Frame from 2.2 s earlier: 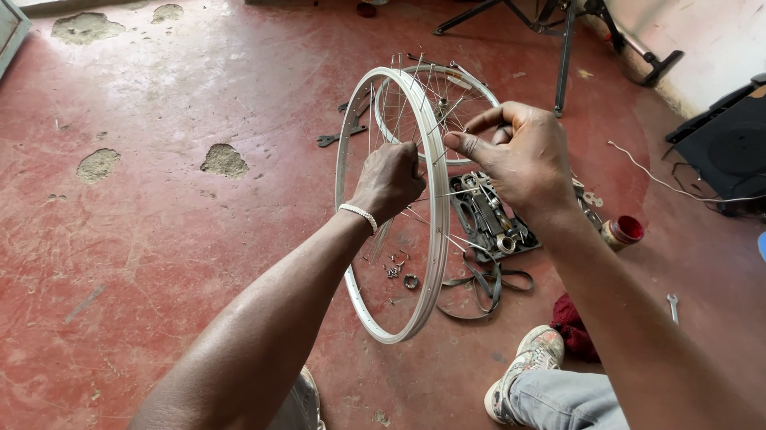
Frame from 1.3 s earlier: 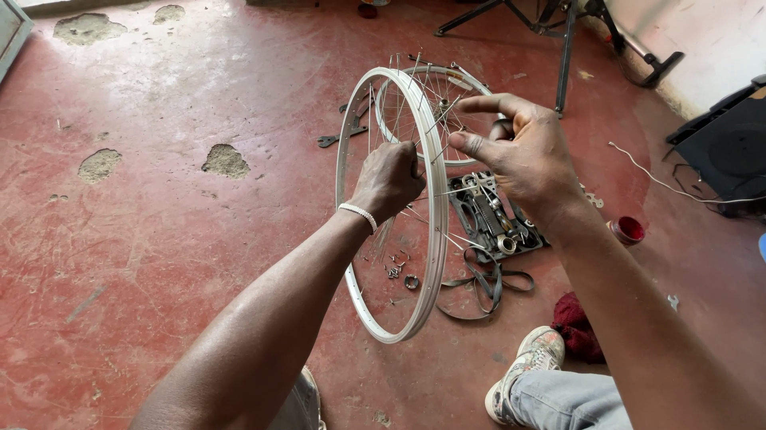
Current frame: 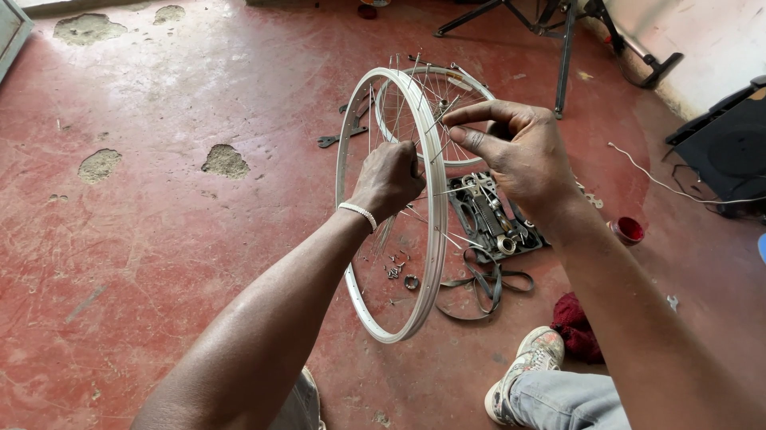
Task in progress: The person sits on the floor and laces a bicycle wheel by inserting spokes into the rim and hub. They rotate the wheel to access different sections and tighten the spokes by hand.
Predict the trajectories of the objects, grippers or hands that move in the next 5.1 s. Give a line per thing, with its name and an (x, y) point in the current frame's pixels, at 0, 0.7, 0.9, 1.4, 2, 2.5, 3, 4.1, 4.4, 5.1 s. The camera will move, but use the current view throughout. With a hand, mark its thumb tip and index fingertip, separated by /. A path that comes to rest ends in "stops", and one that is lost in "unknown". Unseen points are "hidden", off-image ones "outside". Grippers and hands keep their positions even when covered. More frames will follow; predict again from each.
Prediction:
partly laced silver bicycle wheel: (391, 205) (392, 208) (394, 209) (395, 210) (396, 212) (392, 204) (385, 204) (379, 202) (379, 205) (341, 199)
handful of metal spoke nipples: hidden hidden hidden hidden hidden hidden hidden (474, 277) (446, 267) (402, 252)
left hand: (415, 180)/(409, 176) (419, 182)/(411, 177) (422, 185)/(415, 179) (422, 189)/(415, 183) (426, 194)/(417, 188) (416, 187)/(405, 184) (406, 182)/(395, 179) (391, 178)/(386, 175) (388, 175)/(384, 173) (363, 202)/(348, 189)
right hand: (442, 130)/(445, 117) (467, 109)/(474, 121) (455, 109)/(469, 117) (463, 111)/(470, 109) (454, 121)/(463, 123) (467, 182)/(462, 174) (429, 224)/(423, 217) (461, 268)/(456, 273) (448, 260)/(435, 269) (408, 239)/(402, 256)

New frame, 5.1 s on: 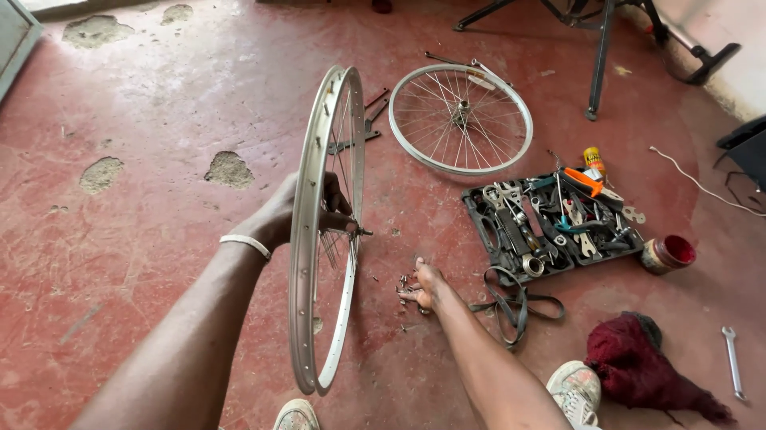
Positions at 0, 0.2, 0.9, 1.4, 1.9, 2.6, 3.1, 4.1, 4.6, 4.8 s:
partly laced silver bicycle wheel: (328, 229) (328, 229) (373, 232) (386, 246) (351, 205) (404, 229) (250, 149) (418, 211) (479, 330) (468, 348)
handful of metal spoke nipples: (407, 288) outside stops
left hand: (355, 232)/(337, 217) (342, 202)/(343, 196) (359, 191)/(362, 172) (382, 206)/(357, 162) (398, 181)/(342, 145) (413, 210)/(348, 154) (395, 150)/(240, 70) (385, 167)/(273, 98) (434, 189)/(316, 110) (465, 199)/(354, 122)
right hand: (422, 253)/(415, 271) (420, 257)/(417, 270) (409, 162)/(410, 217) (485, 203)/(480, 292) (623, 156)/(533, 285) (640, 231)/(585, 174) unknown

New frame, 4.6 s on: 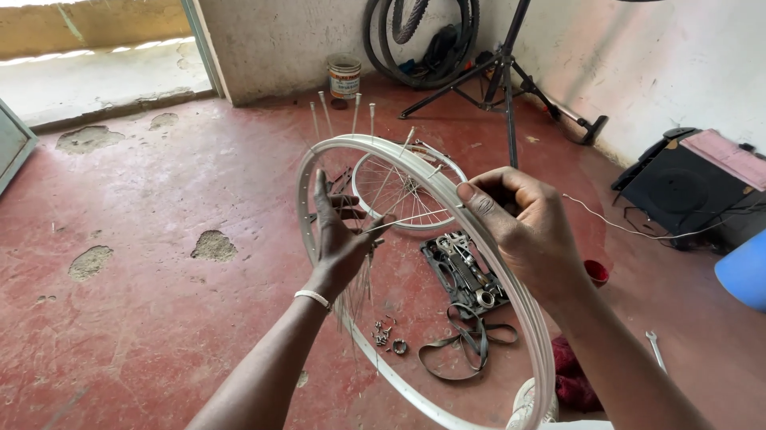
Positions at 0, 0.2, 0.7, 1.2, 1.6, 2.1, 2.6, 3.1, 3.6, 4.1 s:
partly laced silver bicycle wheel: (421, 281) (416, 288) (400, 263) (372, 260) (371, 258) (380, 250) (360, 249) stops
left hand: (391, 215)/(317, 175) (408, 216)/(340, 180) (410, 222)/(354, 180) (397, 215)/(350, 175) (392, 219)/(347, 177) (394, 218)/(347, 178) (385, 211)/(334, 184) (384, 210)/(332, 182) (386, 212)/(331, 185) (389, 216)/(331, 183)
right hand: (459, 189)/(461, 195) (454, 182)/(433, 203) (440, 195)/(462, 206) (439, 209)/(431, 178) (438, 200)/(434, 181) (440, 198)/(440, 164) (425, 193)/(427, 174) (426, 185)/(433, 189) (429, 187)/(436, 177) (428, 189)/(430, 186)

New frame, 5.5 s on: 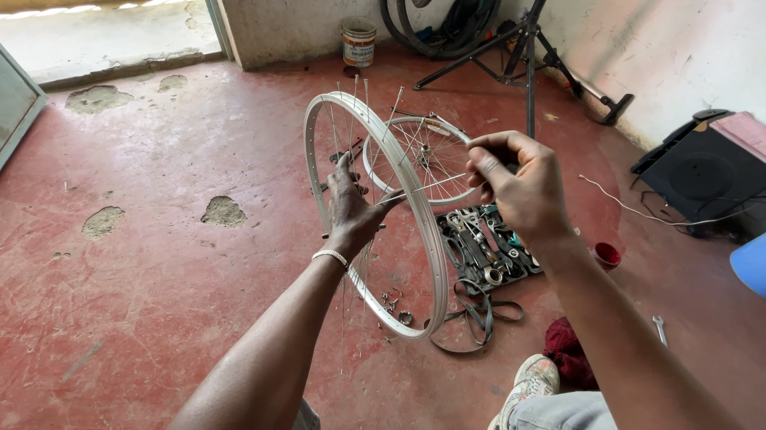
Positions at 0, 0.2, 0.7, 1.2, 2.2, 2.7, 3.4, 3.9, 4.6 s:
partly laced silver bicycle wheel: (376, 215) (376, 213) (389, 216) (380, 217) (373, 199) stops
left hand: (407, 190)/(350, 151) (410, 192)/(353, 151) (418, 209)/(365, 143) (421, 197)/(373, 155) (403, 196)/(366, 154) (402, 201)/(367, 158) stops
right hand: (470, 149)/(467, 148) (500, 138)/(485, 142) (453, 162)/(462, 168) (433, 169)/(448, 191) (457, 156)/(457, 166) (451, 168)/(453, 166) (458, 166)/(467, 179) (450, 166)/(469, 186) (455, 175)/(463, 186)

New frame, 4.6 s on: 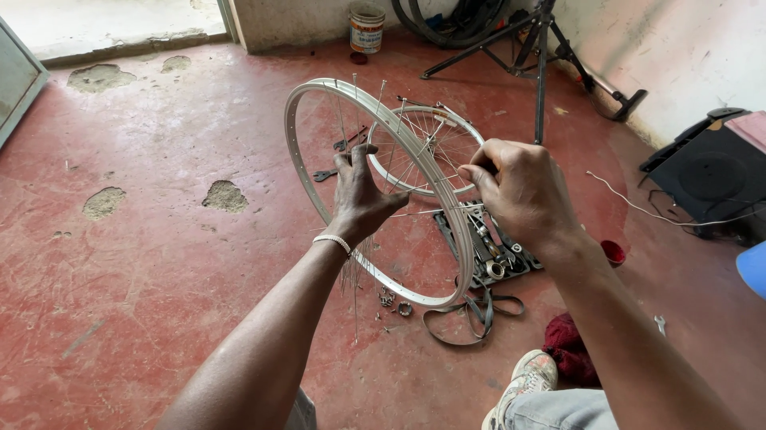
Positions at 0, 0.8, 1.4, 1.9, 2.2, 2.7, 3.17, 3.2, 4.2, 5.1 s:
partly laced silver bicycle wheel: (378, 193) (377, 193) (378, 193) (377, 194) (377, 200) (386, 215) (389, 217) (388, 216) (399, 223) (398, 227)
left hand: (408, 196)/(377, 151) (407, 195)/(377, 152) (408, 197)/(377, 152) (404, 198)/(377, 153) (403, 205)/(377, 163) (410, 228)/(386, 197) (411, 228)/(389, 195) (411, 228)/(388, 196) (403, 227)/(388, 196) (395, 224)/(385, 190)
right hand: (465, 167)/(472, 178) (462, 173)/(466, 167) (466, 171)/(466, 169) (466, 167)/(474, 181) (483, 143)/(484, 154) (442, 165)/(457, 191) (444, 181)/(457, 200) (443, 181)/(457, 200) (445, 183)/(460, 214) (436, 178)/(461, 213)

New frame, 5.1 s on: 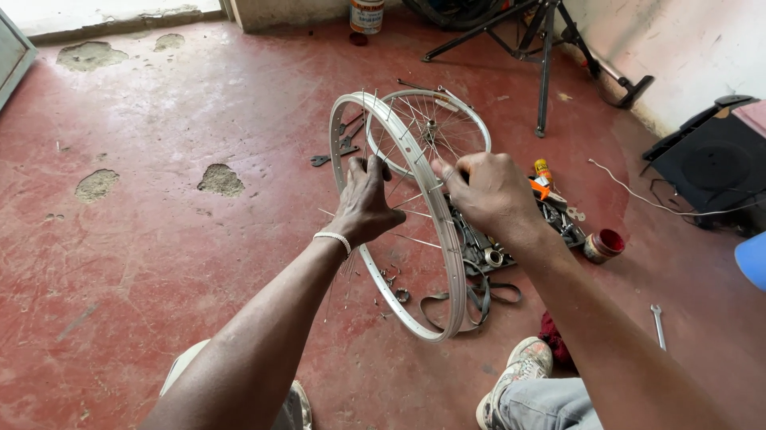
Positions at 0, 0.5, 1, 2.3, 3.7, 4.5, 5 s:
partly laced silver bicycle wheel: (397, 216) (398, 221) (398, 226) (394, 223) (385, 198) (381, 200) (393, 202)
left hand: (394, 213)/(385, 178) (393, 218)/(386, 181) (390, 218)/(387, 180) (386, 213)/(383, 176) (405, 182)/(375, 153) stops
right hand: (437, 166)/(462, 203) (443, 188)/(442, 202) (439, 191)/(440, 204) (435, 191)/(449, 204) (463, 134)/(475, 174) (464, 120)/(467, 138) (460, 121)/(469, 140)

